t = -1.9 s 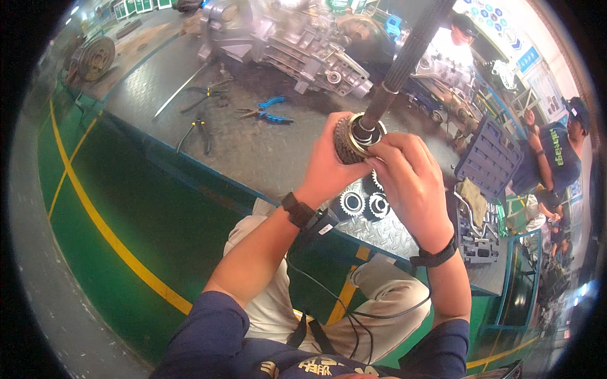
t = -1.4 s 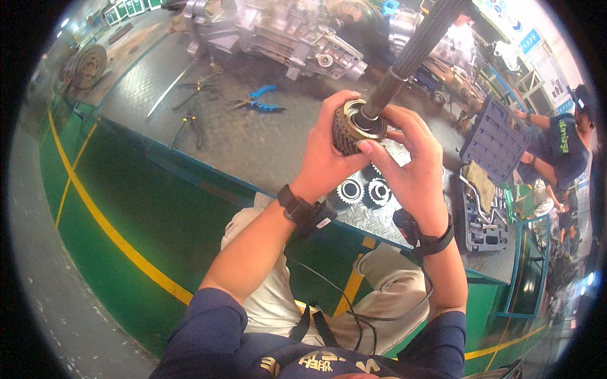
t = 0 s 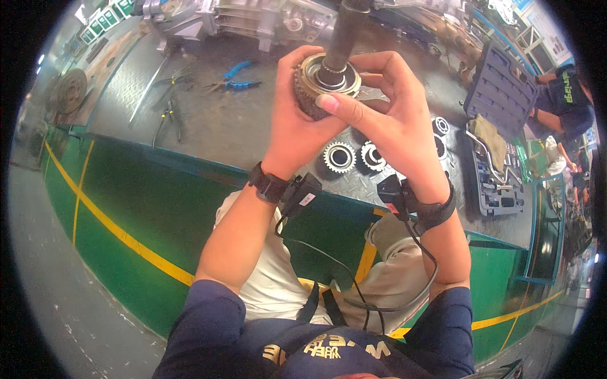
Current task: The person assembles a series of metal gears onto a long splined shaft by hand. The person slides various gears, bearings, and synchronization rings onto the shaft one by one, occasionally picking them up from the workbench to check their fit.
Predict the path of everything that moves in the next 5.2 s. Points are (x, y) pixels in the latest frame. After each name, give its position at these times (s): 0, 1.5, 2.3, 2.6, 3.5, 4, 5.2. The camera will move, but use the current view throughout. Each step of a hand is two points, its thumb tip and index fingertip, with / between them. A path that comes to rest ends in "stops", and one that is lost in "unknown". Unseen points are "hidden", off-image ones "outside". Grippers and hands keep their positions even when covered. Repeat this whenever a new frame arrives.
long splined shaft with gear stack: (332, 70) (294, 60) (284, 56) (288, 60) (300, 63) (292, 61) (304, 64)
brass synchronizer ring: (329, 77) (298, 71) (290, 68) (292, 69) (304, 71) (297, 70) (306, 72)
small steel helical gear: (339, 157) (339, 157) (339, 157) (339, 157) (398, 140) (356, 159) (387, 138)
steel synchronizer hub: (374, 156) (384, 161) (388, 162) (388, 170) (388, 170) hidden hidden
left hand: (360, 112)/(317, 51) (320, 100)/(293, 50) (303, 93)/(289, 49) (306, 94)/(289, 49) (318, 95)/(296, 49) (313, 96)/(294, 50) (327, 98)/(302, 49)
right hand: (325, 103)/(353, 72) (377, 175)/(388, 151) (372, 172)/(384, 151) (365, 178)/(377, 150) (428, 124)/(380, 117) (349, 164)/(351, 151) (404, 148)/(379, 124)

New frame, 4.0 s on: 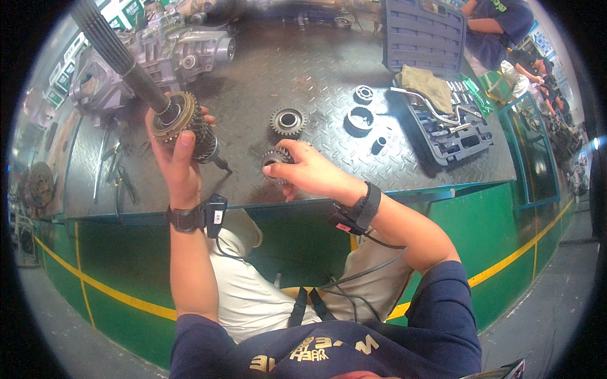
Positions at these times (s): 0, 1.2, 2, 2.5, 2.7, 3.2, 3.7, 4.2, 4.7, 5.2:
long splined shaft with gear stack: (166, 110) (177, 107) (182, 105) (179, 105) (179, 104) (177, 103) (185, 103) (184, 103) (182, 105) (176, 107)
brass synchronizer ring: (173, 116) (181, 113) (185, 110) (182, 111) (184, 110) (181, 109) (190, 109) (188, 109) (186, 111) (180, 112)
small steel helical gear: (276, 162) (273, 135) (279, 140) (288, 137) (291, 132) (271, 170) stops
left hand: (187, 133)/(171, 97) (199, 129)/(177, 93) (159, 135)/(178, 94) (159, 134)/(183, 101) (159, 134)/(183, 99) (159, 134)/(183, 100) (141, 136)/(187, 96) (141, 137)/(187, 96) (158, 133)/(184, 99) (152, 134)/(180, 101)
right hand: (266, 171)/(273, 156) (291, 137)/(269, 124) (281, 151)/(274, 123) (330, 111)/(265, 133) (330, 103)/(261, 136) (268, 190)/(272, 149) (272, 183)/(277, 144) (274, 183)/(280, 146) stops

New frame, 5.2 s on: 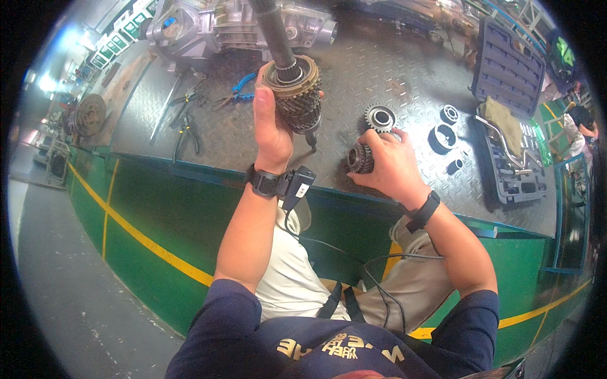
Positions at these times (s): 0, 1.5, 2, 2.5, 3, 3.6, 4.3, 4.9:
long splined shaft with gear stack: (287, 68) (281, 67) (287, 70) (279, 69) (300, 72) (306, 73) (310, 72) (333, 77)
brass synchronizer ring: (290, 75) (286, 75) (292, 78) (285, 76) (301, 80) (307, 80) (311, 79) (332, 81)
large steel helical gear: (380, 118) (380, 118) (395, 106) (390, 114) (392, 118) (397, 121) (400, 114) hidden
left hand: (257, 86)/(290, 65) (248, 87)/(292, 67) (256, 88)/(288, 65) (244, 89)/(291, 67) (293, 97)/(300, 61) (299, 98)/(302, 61) (306, 98)/(305, 60) (334, 102)/(322, 66)
right hand: (356, 176)/(367, 144) (350, 168)/(362, 138) (406, 90)/(381, 94) (415, 96)/(372, 97) (418, 98)/(372, 98) (420, 125)/(386, 94) (411, 132)/(395, 85) unknown

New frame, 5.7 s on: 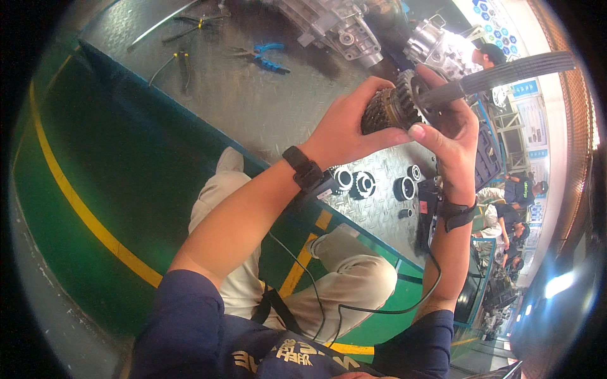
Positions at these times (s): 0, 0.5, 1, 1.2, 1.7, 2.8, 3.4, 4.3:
long splined shaft with gear stack: (424, 99) (419, 100) (404, 115) (387, 104) (369, 98) (370, 94) (368, 85) (378, 94)
brass synchronizer ring: (398, 106) (397, 109) (402, 118) (384, 108) (368, 104) (369, 101) (367, 90) (375, 100)
large steel helical gear: (412, 99) (424, 96) (478, 124) (490, 133) (387, 179) stops
wide dark bearing ring: (405, 189) (405, 189) (405, 189) (405, 189) (405, 189) (402, 185) (437, 186) (413, 184)
left hand: (405, 139)/(391, 90) (406, 139)/(395, 92) (403, 144)/(395, 98) (387, 129)/(381, 85) (362, 116)/(358, 74) (366, 115)/(365, 77) (363, 93)/(364, 75) (372, 106)/(372, 82)
right hand: (409, 126)/(422, 70) (416, 119)/(435, 71) unknown

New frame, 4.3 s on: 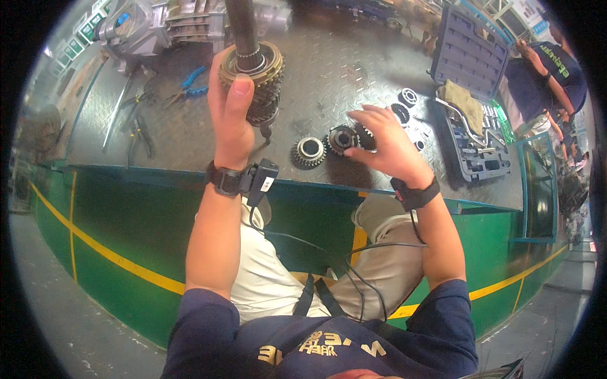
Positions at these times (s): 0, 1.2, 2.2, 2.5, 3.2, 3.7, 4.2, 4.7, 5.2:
long splined shaft with gear stack: (249, 57) (269, 57) (278, 33) (279, 33) (278, 33) (278, 29) (275, 33) (271, 48) (270, 29)
brass synchronizer ring: (251, 64) (267, 65) (261, 56) hidden hidden hidden hidden (269, 57) hidden
steel synchronizer hub: (343, 140) hidden (257, 43) (260, 44) (258, 46) (256, 42) (261, 45) (270, 11) (257, 42)
left hand: (237, 77)/(248, 49) (271, 82)/(259, 49) (272, 79)/(258, 42) (276, 80)/(259, 44) (300, 87)/(251, 45) (301, 86)/(250, 43) (284, 81)/(259, 43) (284, 83)/(258, 43) (276, 83)/(252, 44)

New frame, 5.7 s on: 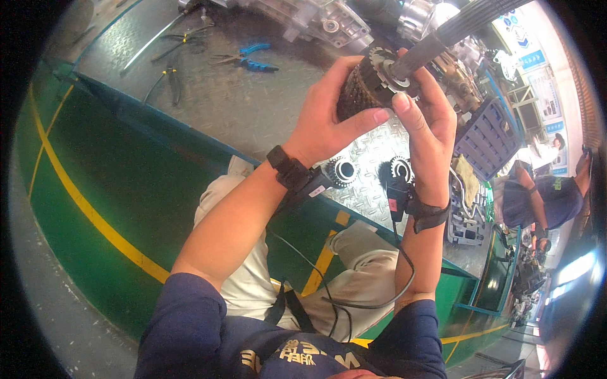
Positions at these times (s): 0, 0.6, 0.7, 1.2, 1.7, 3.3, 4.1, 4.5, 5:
long splined shaft with gear stack: (398, 71) (391, 69) (392, 71) (387, 68) (373, 64) (349, 69) (337, 59) (348, 62) (347, 61)
brass synchronizer ring: hidden hidden hidden hidden hidden (347, 78) (336, 70) (347, 72) (346, 70)
steel synchronizer hub: (391, 76) (387, 77) (388, 79) (384, 78) (409, 90) hidden (367, 155) stops
left hand: (386, 120)/(367, 60) (371, 103)/(370, 69) (378, 114)/(372, 72) (377, 114)/(363, 68) (349, 98)/(358, 74) (353, 116)/(342, 66) (334, 100)/(337, 67) (346, 101)/(346, 69) (347, 102)/(343, 65)
right hand: (393, 97)/(402, 57) (396, 96)/(403, 61) (395, 95)/(402, 60) (388, 95)/(394, 56) (391, 105)/(393, 56) (528, 53)/(527, 34) (359, 173)/(374, 146) (397, 187)/(405, 156) (436, 170)/(402, 151)

